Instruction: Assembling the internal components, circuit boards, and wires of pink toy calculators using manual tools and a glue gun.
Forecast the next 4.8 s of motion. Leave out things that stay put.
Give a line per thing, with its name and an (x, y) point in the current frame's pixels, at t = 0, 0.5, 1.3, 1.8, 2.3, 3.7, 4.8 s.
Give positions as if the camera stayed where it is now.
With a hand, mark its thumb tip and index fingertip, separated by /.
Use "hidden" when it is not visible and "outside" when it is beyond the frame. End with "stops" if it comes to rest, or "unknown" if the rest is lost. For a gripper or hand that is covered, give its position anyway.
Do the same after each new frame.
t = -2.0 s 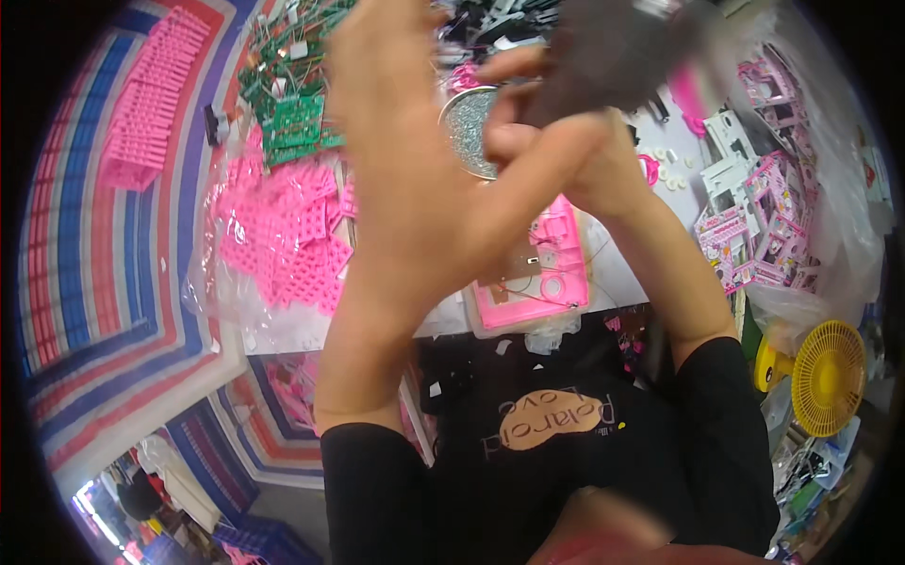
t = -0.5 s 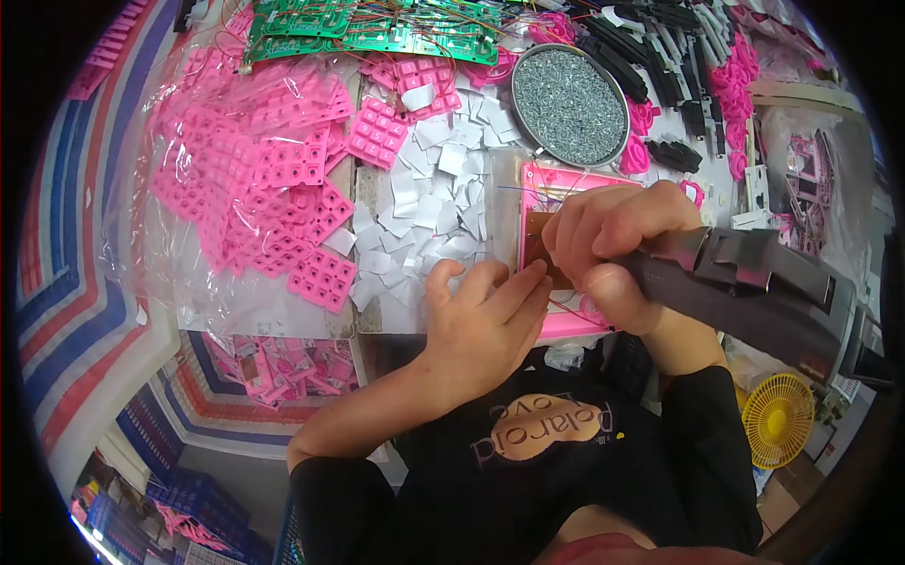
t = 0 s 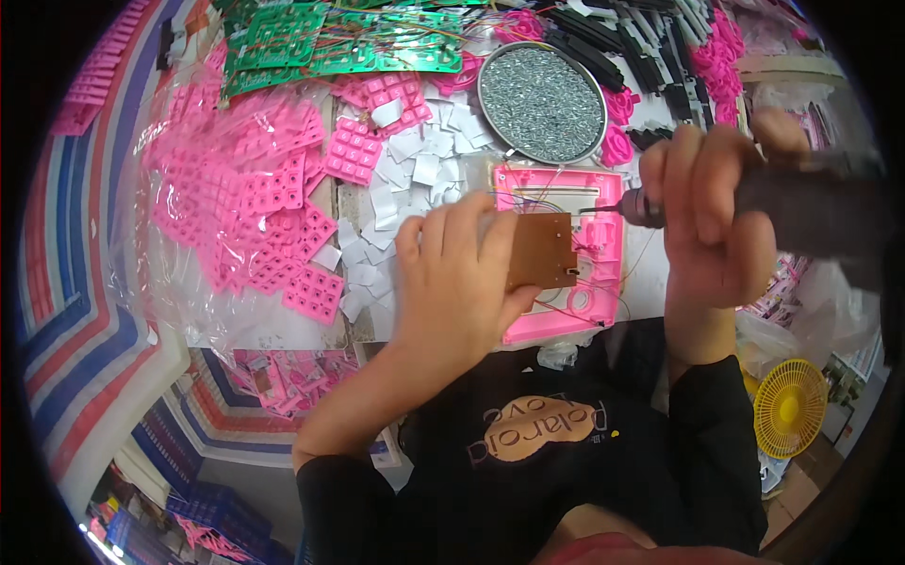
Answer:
grey electric screwdriver: (785, 209) (771, 100) (771, 100) (771, 100) (771, 100) (771, 100) hidden
brown circuit board with wires: (534, 250) (540, 253) (541, 270) stops
left hand: (522, 295)/(515, 226) (516, 300)/(521, 210) (524, 321)/(515, 242) (531, 320)/(525, 243) (532, 320)/(527, 243) (530, 321)/(523, 242) (530, 321)/(524, 250)
right hand: (751, 248)/(746, 92) (578, 220)/(600, 137) (570, 255)/(570, 207) (570, 223)/(563, 199) (562, 222)/(557, 199) (569, 229)/(558, 204) (553, 231)/(550, 209)

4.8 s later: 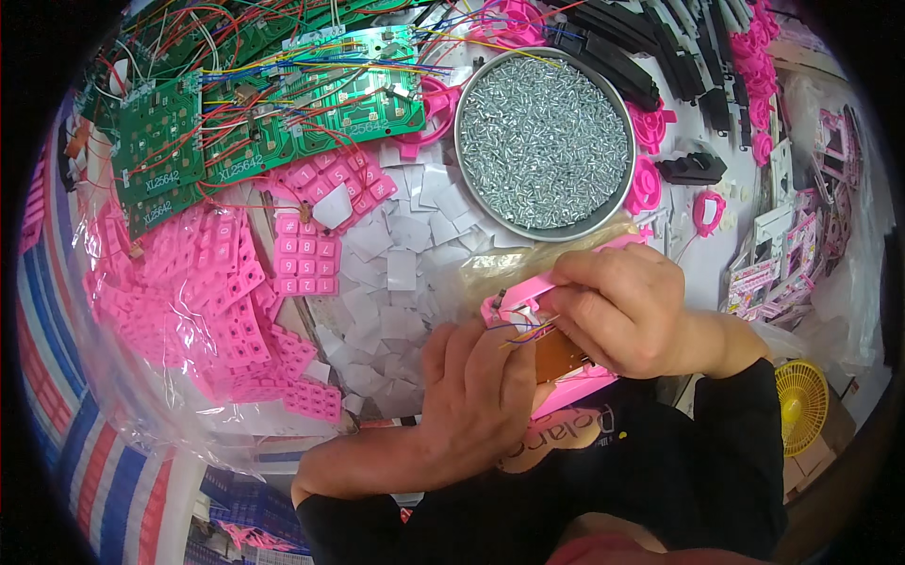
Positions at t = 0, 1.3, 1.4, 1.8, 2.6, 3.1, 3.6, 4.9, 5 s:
grey electric screwdriver: hidden (754, 20) hidden hidden hidden hidden (868, 182) (871, 319) (868, 326)
pink toy calculator casing: (568, 328) (563, 317) (547, 336) (567, 324) stops
brown circuit board with wires: (556, 353) (544, 340) (531, 364) (558, 354) stops
left hand: (538, 383)/(530, 339) (522, 379)/(512, 335) (506, 380)/(500, 351) (557, 348)/(569, 340) unknown

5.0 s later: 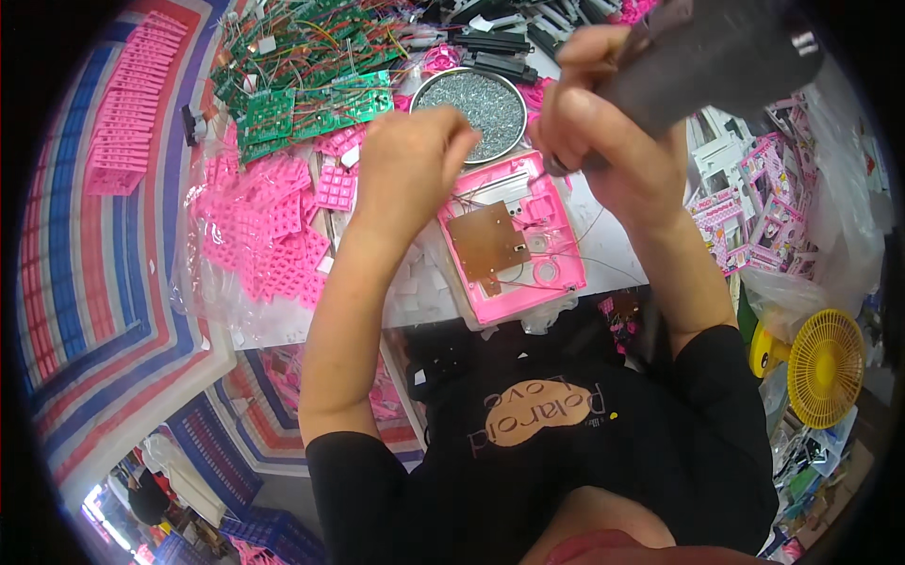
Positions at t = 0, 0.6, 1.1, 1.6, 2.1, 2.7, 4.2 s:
grey electric screwdriver: (686, 68) (629, 169) (643, 149) (549, 7) stops
pink toy calculator casing: (512, 240) (512, 240) (512, 240) (516, 239) (532, 245) (544, 243) (525, 241)
brown circuit board with wires: (486, 242) (495, 239) (495, 239) (493, 242) (513, 268) (499, 266) (496, 247)
left hand: (476, 152)/(465, 142) (495, 288)/(494, 258) (495, 294)/(485, 246) (501, 298)/(448, 226) (506, 327)/(487, 283) (501, 318)/(496, 290) (500, 319)/(488, 273)
right hand: (568, 106)/(560, 50) (487, 219)/(500, 178) (503, 209)/(509, 157) (517, 238)/(502, 208) (527, 259)/(529, 243) (515, 241)/(512, 232) (522, 214)/(526, 206)

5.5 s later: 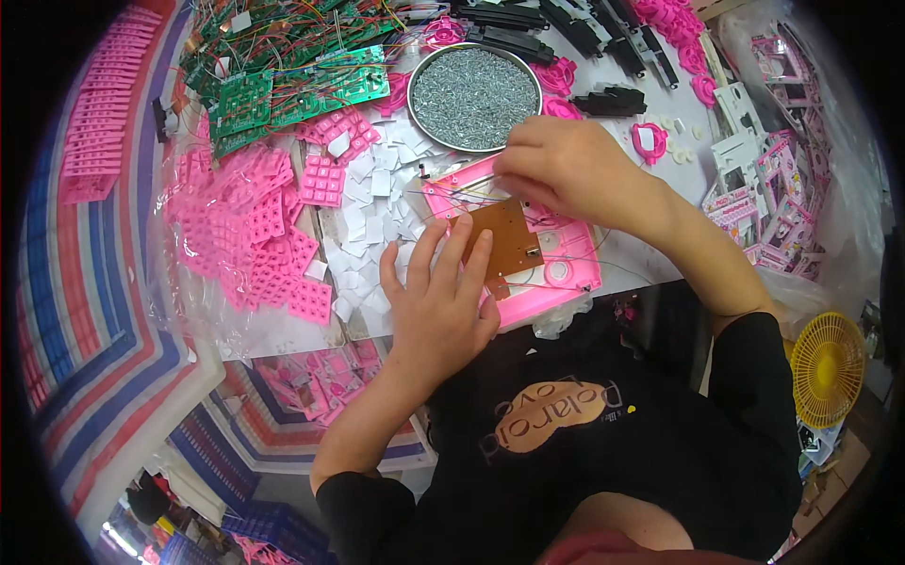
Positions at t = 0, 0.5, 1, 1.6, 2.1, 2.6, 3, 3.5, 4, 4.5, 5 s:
left hand: (482, 297)/(483, 234) (479, 299)/(483, 234) (480, 297)/(483, 232) (492, 289)/(487, 223) (504, 276)/(489, 197) (493, 277)/(481, 208) (488, 277)/(481, 210) (489, 278)/(489, 203) (487, 279)/(496, 202) stops
right hand: (512, 186)/(512, 173) (536, 202)/(530, 191) (543, 189)/(542, 175) (526, 194)/(527, 185) (530, 202)/(530, 193) (519, 208)/(519, 199) (519, 209)/(517, 201) (536, 206)/(534, 200) (535, 229)/(538, 216) (537, 217)/(540, 205) (587, 134)/(587, 123)

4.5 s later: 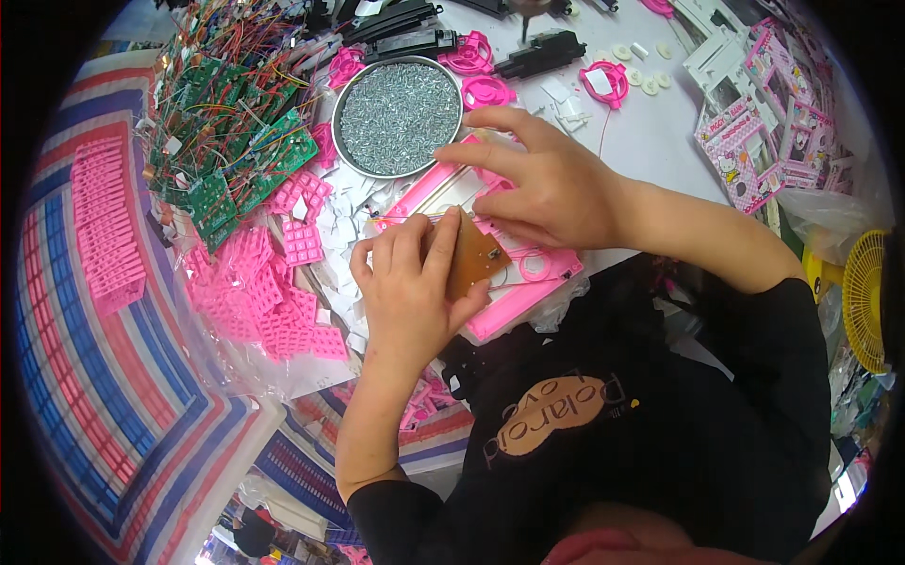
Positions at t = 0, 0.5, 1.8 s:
grey electric screwdriver: (529, 7) hidden outside
right hand: (496, 215)/(494, 203) (498, 118)/(494, 105) outside

